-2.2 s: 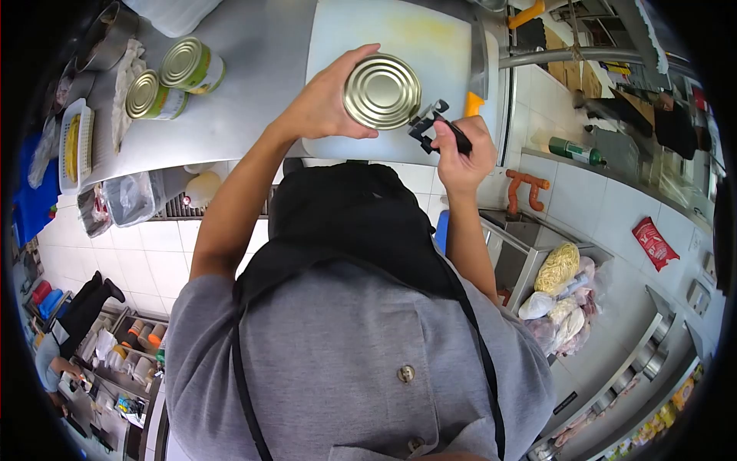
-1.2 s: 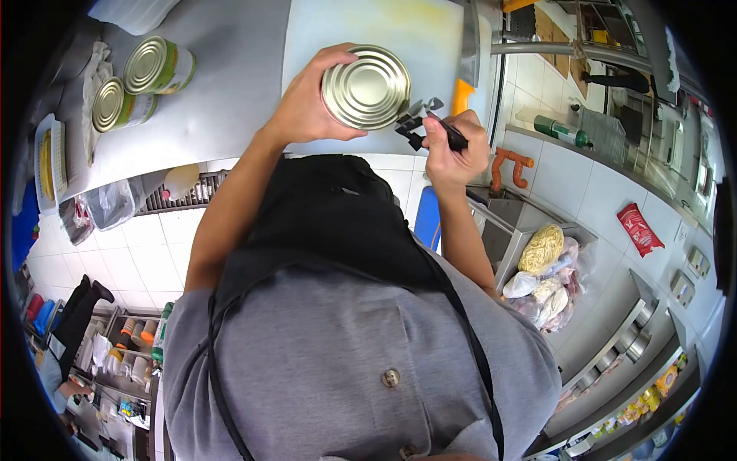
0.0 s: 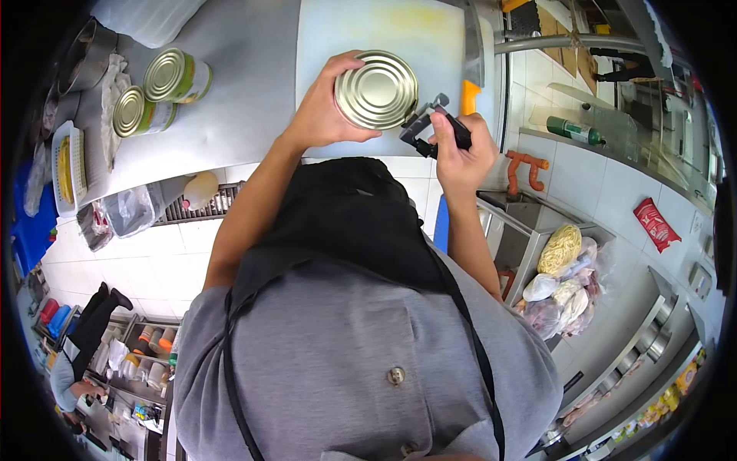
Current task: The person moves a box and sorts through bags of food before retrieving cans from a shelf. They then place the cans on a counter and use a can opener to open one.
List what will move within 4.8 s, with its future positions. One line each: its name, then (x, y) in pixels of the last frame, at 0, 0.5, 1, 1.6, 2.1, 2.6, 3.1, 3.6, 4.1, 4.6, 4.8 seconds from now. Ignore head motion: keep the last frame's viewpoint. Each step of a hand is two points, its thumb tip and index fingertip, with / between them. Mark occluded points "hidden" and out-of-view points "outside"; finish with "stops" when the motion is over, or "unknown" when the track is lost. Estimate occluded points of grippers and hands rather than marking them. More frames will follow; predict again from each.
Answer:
black-handled can opener: (432, 127) (430, 124) (429, 129) (439, 103) (437, 110) (439, 113) (440, 121) (443, 107) (443, 106) (444, 108) (445, 115)
left hand: (374, 129)/(361, 56) (380, 127)/(361, 55) (381, 130)/(358, 54) (356, 120)/(375, 46) (359, 122)/(371, 48) (367, 127)/(370, 48) (372, 129)/(369, 51) (377, 130)/(358, 45) (372, 125)/(370, 51) (376, 125)/(373, 50) (377, 127)/(374, 54)
right hand: (427, 112)/(449, 128) (427, 102)/(447, 123) (427, 109)/(448, 130) (446, 84)/(446, 86) (435, 79)/(452, 100) (436, 87)/(455, 109) (436, 96)/(455, 119) (440, 77)/(456, 96) (439, 77)/(456, 97) (442, 81)/(458, 103) (438, 95)/(461, 117)

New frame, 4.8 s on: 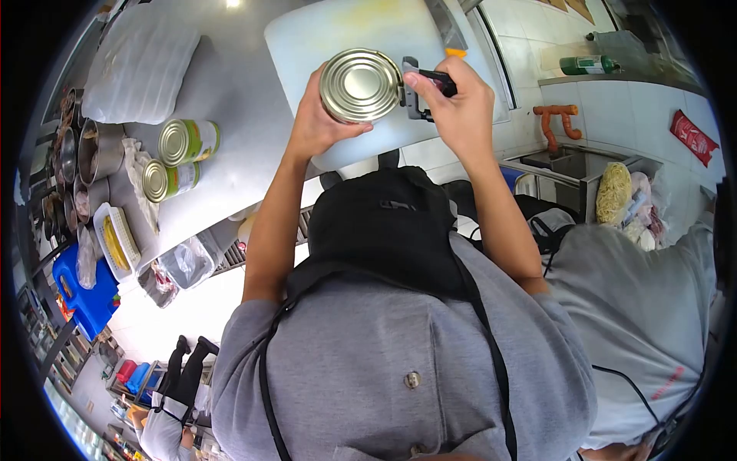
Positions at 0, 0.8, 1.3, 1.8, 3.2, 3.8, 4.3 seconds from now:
black-handled can opener: (423, 89) (427, 79) (430, 79) (432, 85) (429, 67) (434, 73) (436, 66)
left hand: (372, 124)/(342, 60) (373, 122)/(347, 55) (378, 120)/(345, 55) (380, 121)/(346, 66) (384, 124)/(346, 56) (395, 118)/(348, 54) (397, 114)/(347, 55)
right hand: (406, 73)/(440, 85) (410, 59)/(437, 65) (411, 60)/(441, 66) (418, 59)/(433, 67) (419, 59)/(441, 57) (424, 56)/(446, 57) (422, 45)/(445, 48)

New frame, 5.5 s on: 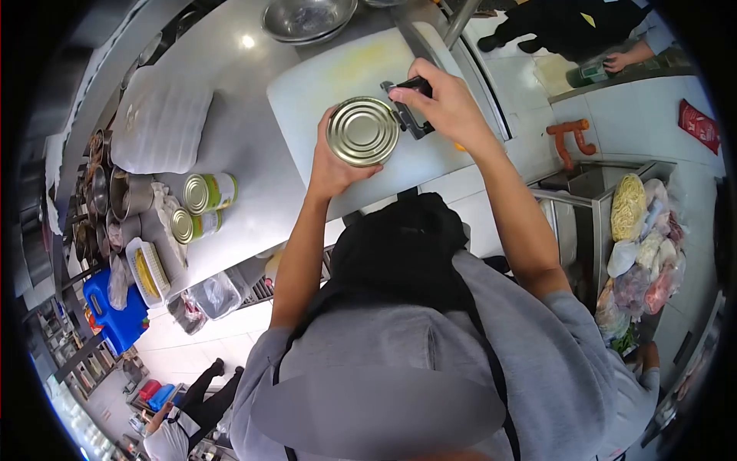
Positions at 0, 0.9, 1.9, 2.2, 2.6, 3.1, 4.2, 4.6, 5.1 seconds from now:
tin can with ridged gold lid: (363, 133) (367, 131) (349, 141) (348, 141) (350, 139) hidden (354, 133) (359, 134) (362, 135)
black-handled can opener: (410, 106) (415, 110) (378, 103) (381, 100) (383, 100) (388, 107) (395, 110) (407, 111) (408, 115)
left hand: (383, 165)/(340, 102) (389, 161)/(342, 103) (365, 174)/(330, 114) stops
right hand: (393, 94)/(416, 86) (399, 96)/(427, 91) (368, 104)/(379, 88) (363, 90)/(376, 82) (366, 90)/(381, 83) (374, 103)/(393, 90) (379, 104)/(402, 94) (386, 97)/(413, 97) (392, 98)/(417, 101)

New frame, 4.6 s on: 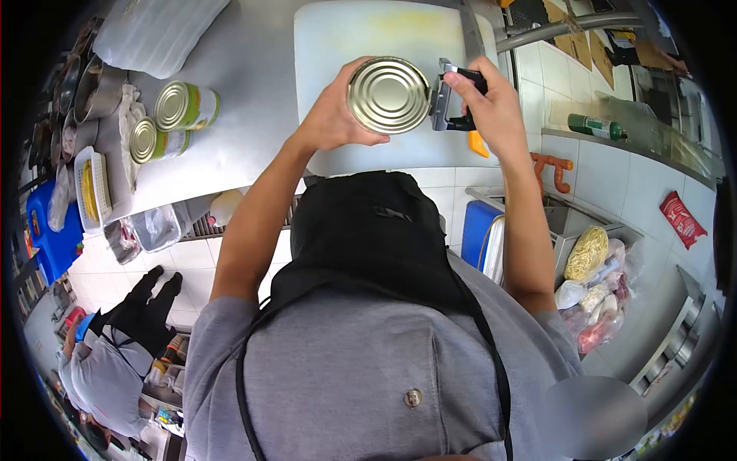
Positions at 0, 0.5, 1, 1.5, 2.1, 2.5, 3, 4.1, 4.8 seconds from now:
black-handled can opener: (454, 96) (454, 100) (456, 104) (453, 109) (454, 112) (458, 109) (455, 115) (460, 117) (462, 110)
right hand: (443, 73)/(464, 85) (448, 76)/(466, 90) (449, 91)/(470, 98) (442, 97)/(469, 104) (450, 87)/(470, 106) (447, 97)/(470, 102) (447, 96)/(467, 106) (456, 107)/(467, 101) (459, 102)/(481, 93)

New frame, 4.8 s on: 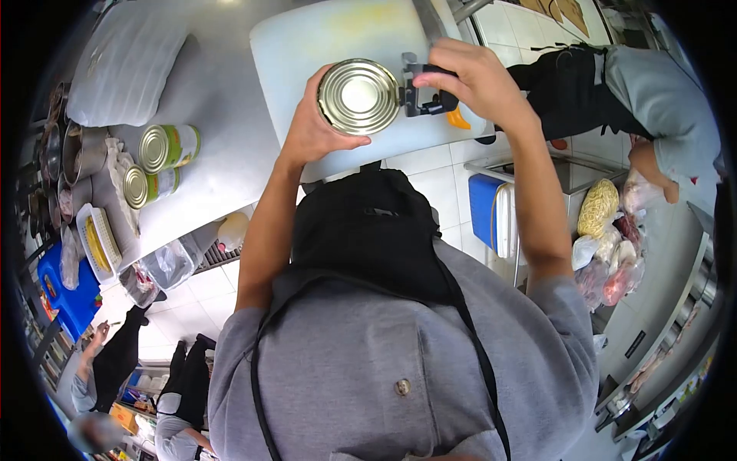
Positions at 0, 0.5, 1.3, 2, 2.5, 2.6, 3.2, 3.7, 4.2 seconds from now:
tin can with ridged gold lid: (359, 98) (360, 98) (360, 99) (354, 99) (355, 101) (356, 101) (312, 99) (311, 99) (316, 96)
black-handled can opener: (424, 88) (426, 91) (429, 95) (433, 102) (426, 97) (426, 95) (371, 72) (371, 75) (378, 82)
left hand: (371, 138)/(339, 64) (372, 138)/(338, 64) (372, 139)/(336, 64) (370, 140)/(334, 67) (369, 144)/(334, 69) (369, 139)/(334, 65) (328, 135)/(288, 72) stops
right hand: (417, 81)/(439, 66) (412, 88)/(435, 77) (414, 94)/(439, 77) (410, 98)/(431, 77) (406, 79)/(426, 76) (406, 75)/(422, 60) (347, 64)/(369, 44) (343, 81)/(367, 61) (353, 75)/(384, 69)

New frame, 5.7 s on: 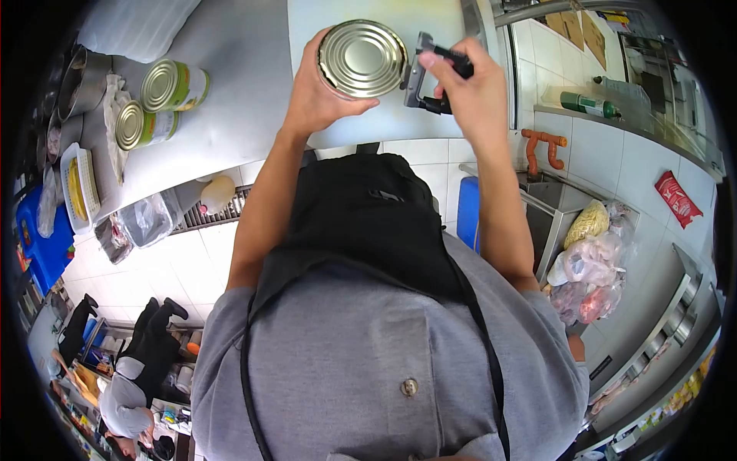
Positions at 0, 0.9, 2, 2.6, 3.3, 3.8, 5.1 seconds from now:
tin can with ridged gold lid: (362, 60) (371, 70) (374, 71) (378, 70) (385, 78) stops
black-handled can opener: (432, 75) (439, 76) (442, 89) (447, 93) (450, 89) (458, 96) (455, 108)
left hand: (377, 100)/(341, 27) (376, 111)/(353, 33) (387, 112)/(354, 36) (396, 116)/(361, 42) (391, 119)/(367, 44) stops
right hand: (419, 54)/(444, 67) (419, 67)/(451, 69) (427, 77)/(458, 84) (439, 73)/(463, 87) (436, 82)/(462, 83) (450, 89)/(468, 94) (447, 94)/(470, 106)

